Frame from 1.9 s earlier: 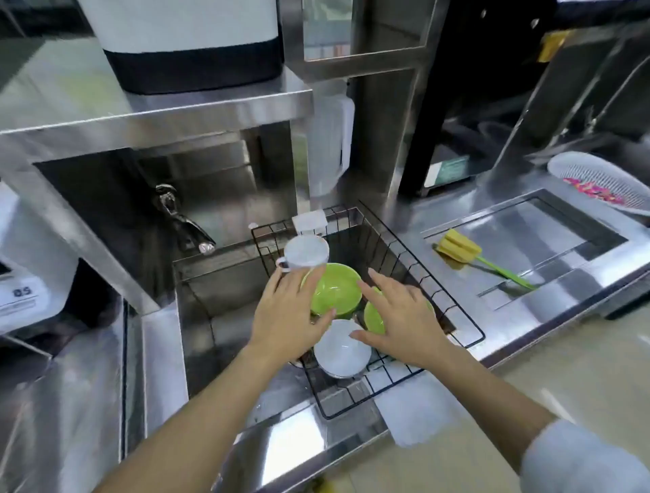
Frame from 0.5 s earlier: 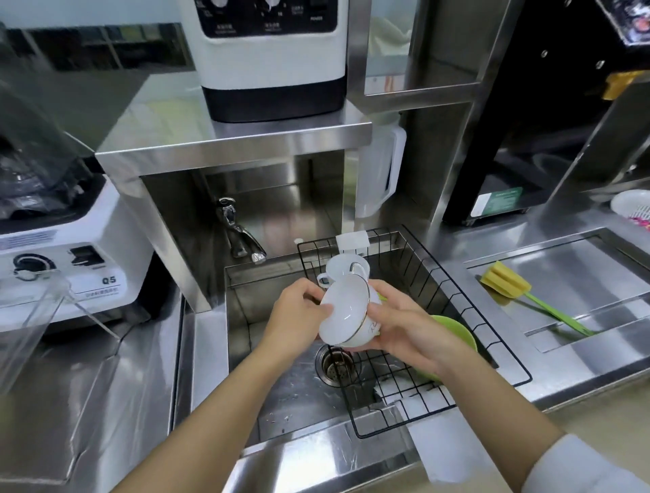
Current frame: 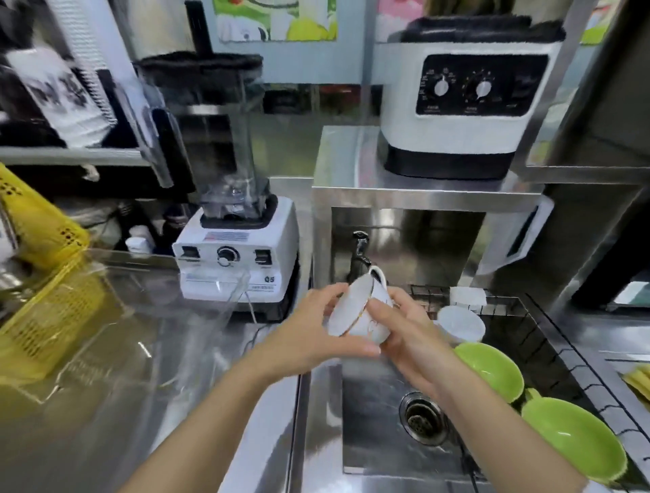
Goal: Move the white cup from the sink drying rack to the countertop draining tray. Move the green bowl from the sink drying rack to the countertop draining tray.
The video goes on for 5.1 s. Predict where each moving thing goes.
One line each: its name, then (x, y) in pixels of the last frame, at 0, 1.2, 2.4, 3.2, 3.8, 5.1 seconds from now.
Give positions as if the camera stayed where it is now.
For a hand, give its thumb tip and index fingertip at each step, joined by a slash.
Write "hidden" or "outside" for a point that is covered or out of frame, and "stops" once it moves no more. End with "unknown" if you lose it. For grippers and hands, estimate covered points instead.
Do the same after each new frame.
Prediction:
white cup with gold trim: (361, 311) (95, 286) (88, 277) stops
green bowl with handle: (490, 371) (490, 371) (490, 371) (484, 372) (506, 337) (47, 299)
left hand: (381, 352)/(369, 290) (84, 278)/(94, 276) (247, 249)/(233, 225) (476, 372)/(458, 340) (501, 301)/(495, 330) (55, 262)/(79, 244)
right hand: (363, 304)/(357, 294) (89, 285)/(124, 278) (230, 272)/(252, 218) (506, 374)/(526, 373) (541, 333)/(538, 328) (13, 354)/(92, 245)

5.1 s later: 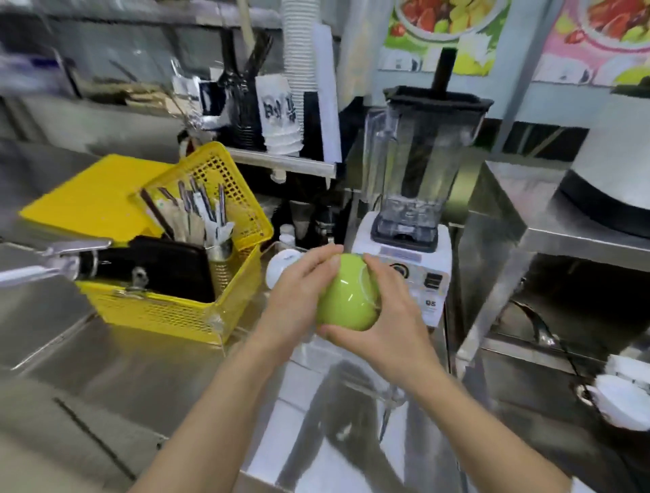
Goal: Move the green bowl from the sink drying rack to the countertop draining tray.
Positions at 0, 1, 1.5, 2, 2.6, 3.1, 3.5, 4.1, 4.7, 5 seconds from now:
green bowl with handle: (347, 293) (262, 303) (265, 310) stops
larger green bowl with handle: outside outside outside outside outside outside outside (467, 313) (365, 331) (361, 336)
left hand: (339, 260)/(350, 248) (268, 278)/(269, 277) (399, 276)/(384, 258) outside outside outside outside/(638, 380) (482, 310)/(447, 292) (356, 303)/(348, 304) (367, 317)/(346, 309)
right hand: (312, 332)/(358, 251) (240, 329)/(274, 288) (379, 296)/(407, 249) outside outside outside outside (467, 334)/(482, 278) (332, 367)/(379, 316) (332, 379)/(376, 338)

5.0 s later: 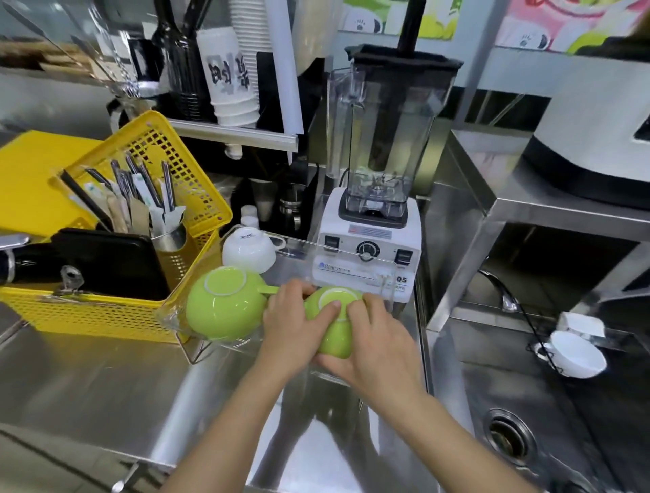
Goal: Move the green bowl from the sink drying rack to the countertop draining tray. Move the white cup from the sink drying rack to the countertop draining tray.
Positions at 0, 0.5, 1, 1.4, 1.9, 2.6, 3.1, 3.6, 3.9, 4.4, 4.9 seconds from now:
plain white cup: (575, 354) (575, 354) (575, 354) (580, 354) (585, 362) (591, 329) (470, 297) (360, 259) (358, 259) (360, 265) (360, 276)
left hand: (340, 302)/(317, 295) (423, 289)/(402, 269) (618, 341)/(593, 332) (592, 333)/(597, 352) (585, 326)/(591, 348) (607, 310)/(589, 317) (454, 318)/(435, 278) (355, 233)/(338, 243) (350, 236)/(338, 240) (371, 256)/(350, 252) (352, 246)/(323, 235)
right hand: (305, 372)/(351, 323) (425, 309)/(430, 290) (602, 347)/(605, 348) (609, 339)/(591, 358) (612, 340)/(585, 355) (620, 310)/(575, 308) (482, 320)/(464, 270) (347, 284)/(360, 228) (345, 281)/(358, 235) (340, 291)/(355, 251) (359, 281)/(367, 245)

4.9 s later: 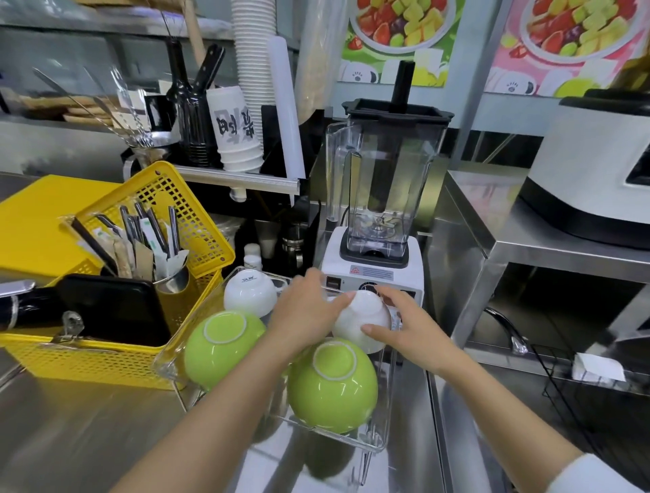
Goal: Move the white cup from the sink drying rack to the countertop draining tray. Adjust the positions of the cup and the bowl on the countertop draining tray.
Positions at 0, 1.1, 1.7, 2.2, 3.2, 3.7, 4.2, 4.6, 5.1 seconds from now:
larger green bowl with handle: (332, 384) (332, 384) (332, 384) (332, 384) (344, 373) (340, 368) (338, 381) (319, 389) (323, 378)
left hand: (353, 290)/(324, 277) (257, 294)/(246, 270) (253, 361)/(228, 304) (232, 361)/(226, 294) (306, 329)/(316, 315) (320, 318)/(336, 324) (355, 384)/(355, 328) (330, 417)/(349, 339) (335, 403)/(349, 333)
right hand: (361, 325)/(368, 287) (280, 312)/(277, 293) (272, 345)/(279, 340) (258, 370)/(266, 352) (322, 313)/(347, 321) (338, 326)/(350, 291) (356, 366)/(401, 372) (337, 389)/(379, 401) (348, 384)/(373, 389)

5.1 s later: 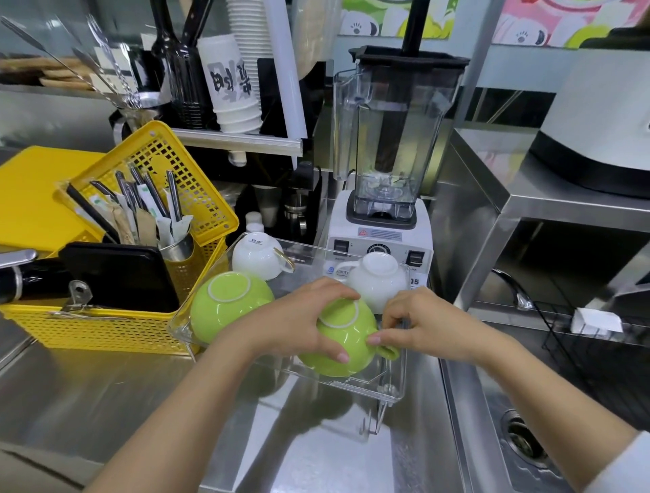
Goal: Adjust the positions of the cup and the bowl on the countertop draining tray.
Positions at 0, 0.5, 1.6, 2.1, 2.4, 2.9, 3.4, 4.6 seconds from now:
plain white cup: (377, 281) (377, 282) (378, 268) (372, 263) (376, 266) (362, 276) stops
left hand: (352, 358)/(362, 292) (374, 291)/(352, 261) (382, 268)/(378, 242) (382, 246)/(388, 233) (378, 292)/(377, 232) (355, 290)/(368, 242) (365, 283)/(356, 257) (380, 290)/(366, 258)
right hand: (364, 339)/(388, 344) (352, 280)/(351, 247) (393, 248)/(411, 252) (395, 266)/(398, 255) (386, 261)/(405, 263) (374, 277)/(397, 282) (381, 308)/(392, 314) (390, 280)/(391, 282)

